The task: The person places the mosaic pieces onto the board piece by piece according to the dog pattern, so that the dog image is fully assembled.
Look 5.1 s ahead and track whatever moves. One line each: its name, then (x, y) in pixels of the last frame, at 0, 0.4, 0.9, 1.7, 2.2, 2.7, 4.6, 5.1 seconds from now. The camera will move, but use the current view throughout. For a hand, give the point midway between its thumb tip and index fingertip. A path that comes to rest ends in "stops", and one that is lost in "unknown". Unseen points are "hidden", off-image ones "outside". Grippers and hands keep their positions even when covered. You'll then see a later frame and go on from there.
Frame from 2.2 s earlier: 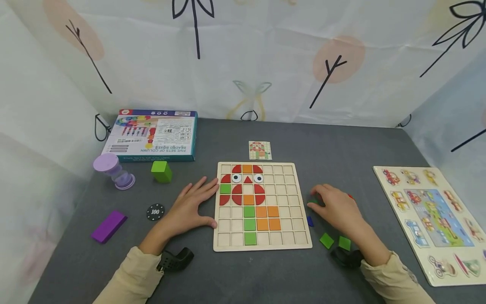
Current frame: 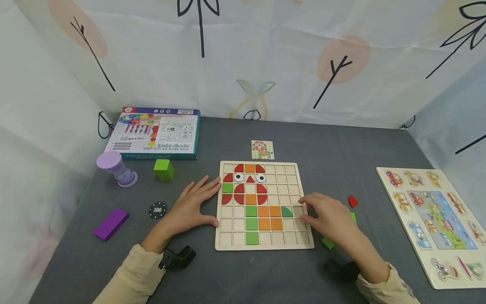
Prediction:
light green square tile: (328, 242) (328, 241) (315, 228) (289, 223) stops
light green square tile: (346, 243) (346, 243) (346, 243) (346, 243) (346, 243) (343, 242) (291, 238) (291, 238)
right hand: (297, 215) (323, 245) (306, 232) (280, 228) (321, 236) (332, 244) (341, 208) (344, 206)

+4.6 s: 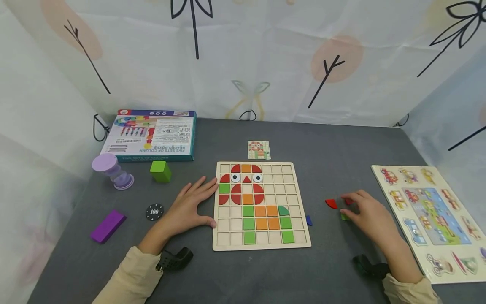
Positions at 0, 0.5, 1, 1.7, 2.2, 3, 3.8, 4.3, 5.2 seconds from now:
red quarter-circle tile: (331, 203) (331, 203) (331, 203) (331, 203) (330, 203) (321, 196) (268, 176) stops
right hand: (337, 207) (340, 205) (343, 200) (331, 201) (326, 201) (313, 196) (261, 179) (286, 178) (339, 218)

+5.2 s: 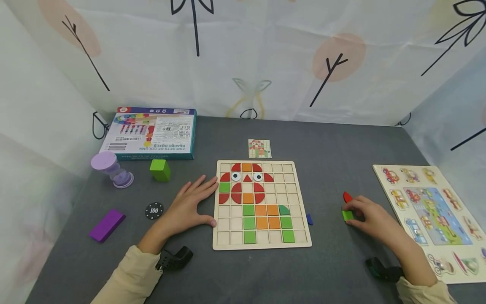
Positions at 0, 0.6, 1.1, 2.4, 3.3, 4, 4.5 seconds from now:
light green square tile: (348, 215) (281, 186) (271, 187) stops
red quarter-circle tile: (347, 197) (347, 197) (347, 197) (346, 199) (272, 197) stops
right hand: (340, 218) (275, 190) (264, 189) (342, 201) (267, 199) (299, 206) (307, 221)

